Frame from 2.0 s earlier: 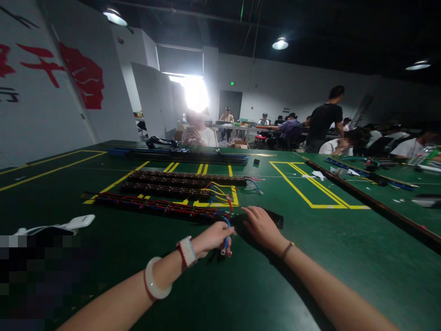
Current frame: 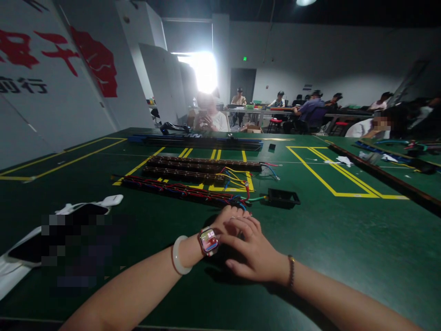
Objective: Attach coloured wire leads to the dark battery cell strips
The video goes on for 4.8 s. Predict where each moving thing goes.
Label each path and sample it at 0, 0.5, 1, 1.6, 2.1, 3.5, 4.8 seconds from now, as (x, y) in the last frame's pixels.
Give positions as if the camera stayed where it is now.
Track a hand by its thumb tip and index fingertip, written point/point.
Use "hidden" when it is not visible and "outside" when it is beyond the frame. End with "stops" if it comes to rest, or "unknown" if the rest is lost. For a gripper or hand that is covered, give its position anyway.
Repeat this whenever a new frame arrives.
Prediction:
dark cell strip with red and blue leads: (181, 191) (180, 191) (175, 187) (176, 184) (179, 184) (200, 189) (317, 216)
bundle of dark cell strips with yellow leads: (196, 170) (196, 170) (196, 170) (196, 167) (201, 167) (217, 173) hidden
right hand: (229, 264)/(219, 237) (237, 234)/(230, 216) (198, 205)/(195, 186) (197, 173)/(202, 161) (207, 172)/(212, 162) (219, 176)/(222, 170) unknown

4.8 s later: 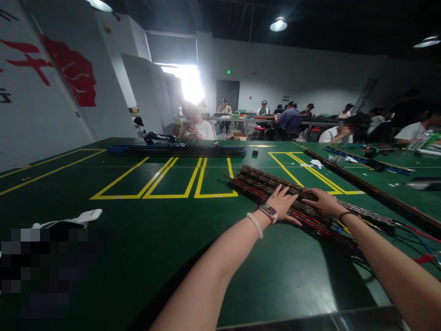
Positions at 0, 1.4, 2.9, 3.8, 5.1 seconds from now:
dark cell strip with red and blue leads: (293, 214) (304, 195) (327, 205) (255, 210) (171, 202)
left hand: (301, 225)/(298, 195) (207, 212)/(213, 204) (209, 213)/(214, 208) (214, 215)/(218, 201) (175, 195)/(181, 184)

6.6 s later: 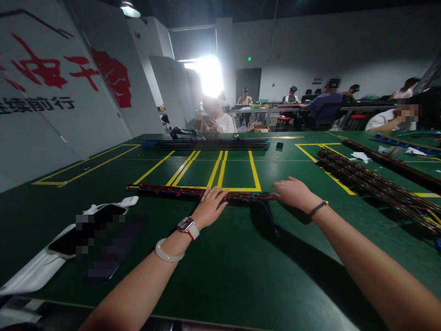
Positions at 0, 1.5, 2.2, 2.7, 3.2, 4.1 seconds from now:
dark cell strip with red and blue leads: (196, 194) (196, 197) (195, 196) (194, 196) (194, 197) (187, 195)
black plastic end housing: (300, 210) (306, 223) (294, 211) (302, 201) (302, 206) (302, 206)
left hand: (226, 203)/(229, 191) (272, 213)/(282, 212) (266, 210)/(269, 219) (264, 206)/(265, 214) (261, 209)/(270, 214) (259, 206)/(262, 208)
right hand: (271, 196)/(272, 191) (271, 217)/(270, 211) (271, 203)/(267, 203) (266, 198)/(267, 200) (271, 214)/(261, 208) (235, 199)/(238, 203)

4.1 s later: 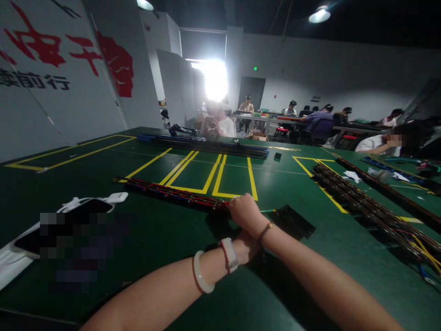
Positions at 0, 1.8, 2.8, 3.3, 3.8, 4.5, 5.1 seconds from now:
black plastic end housing: (295, 222) (295, 222) (298, 240) (290, 260) (284, 259) (292, 232) (297, 211)
right hand: (232, 207)/(234, 212) (248, 202)/(244, 191) (275, 231)/(271, 220) (265, 235)/(267, 229) (266, 230)/(275, 232) (274, 213)/(276, 213) (265, 200)/(268, 201)

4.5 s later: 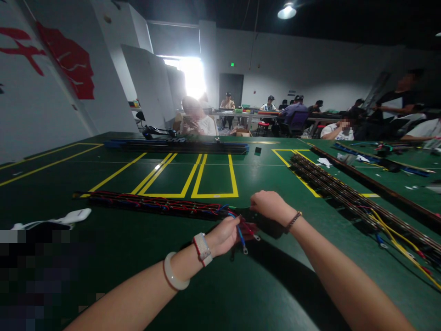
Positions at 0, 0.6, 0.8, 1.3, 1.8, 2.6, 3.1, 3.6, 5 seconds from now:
black plastic end housing: (270, 223) (275, 202) (277, 203) (274, 205) (274, 205) (281, 206) (281, 206) (280, 208) (275, 231)
left hand: (244, 216)/(247, 220) (241, 214)/(241, 224) (241, 213)/(243, 222) (238, 214)/(245, 220) (242, 218)/(243, 223) (240, 217)/(244, 221) (238, 221)/(231, 232) (243, 224)/(239, 233) (245, 219)/(248, 224)
right hand: (253, 207)/(255, 208) (245, 196)/(248, 196) (248, 199)/(246, 198) (251, 227)/(242, 220) (223, 183)/(226, 191) (252, 202)/(247, 198) (251, 204)/(245, 201) (232, 201)/(229, 184) (253, 221)/(250, 215)

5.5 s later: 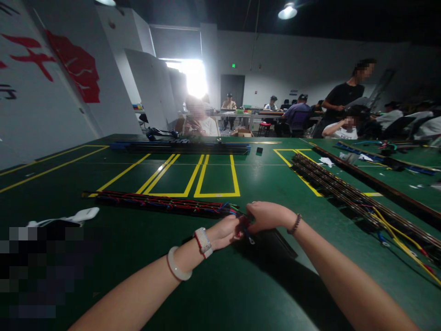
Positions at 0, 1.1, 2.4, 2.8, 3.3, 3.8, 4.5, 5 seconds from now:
black plastic end housing: (274, 242) (279, 199) (276, 203) (276, 203) (280, 202) (279, 203) (272, 206) (282, 228)
right hand: (249, 231)/(251, 220) (253, 202)/(248, 201) (210, 195)/(214, 196) (249, 199)/(245, 193) (250, 207)/(241, 202) (233, 199)/(230, 177) (259, 218)/(251, 201) (257, 224)/(255, 215)

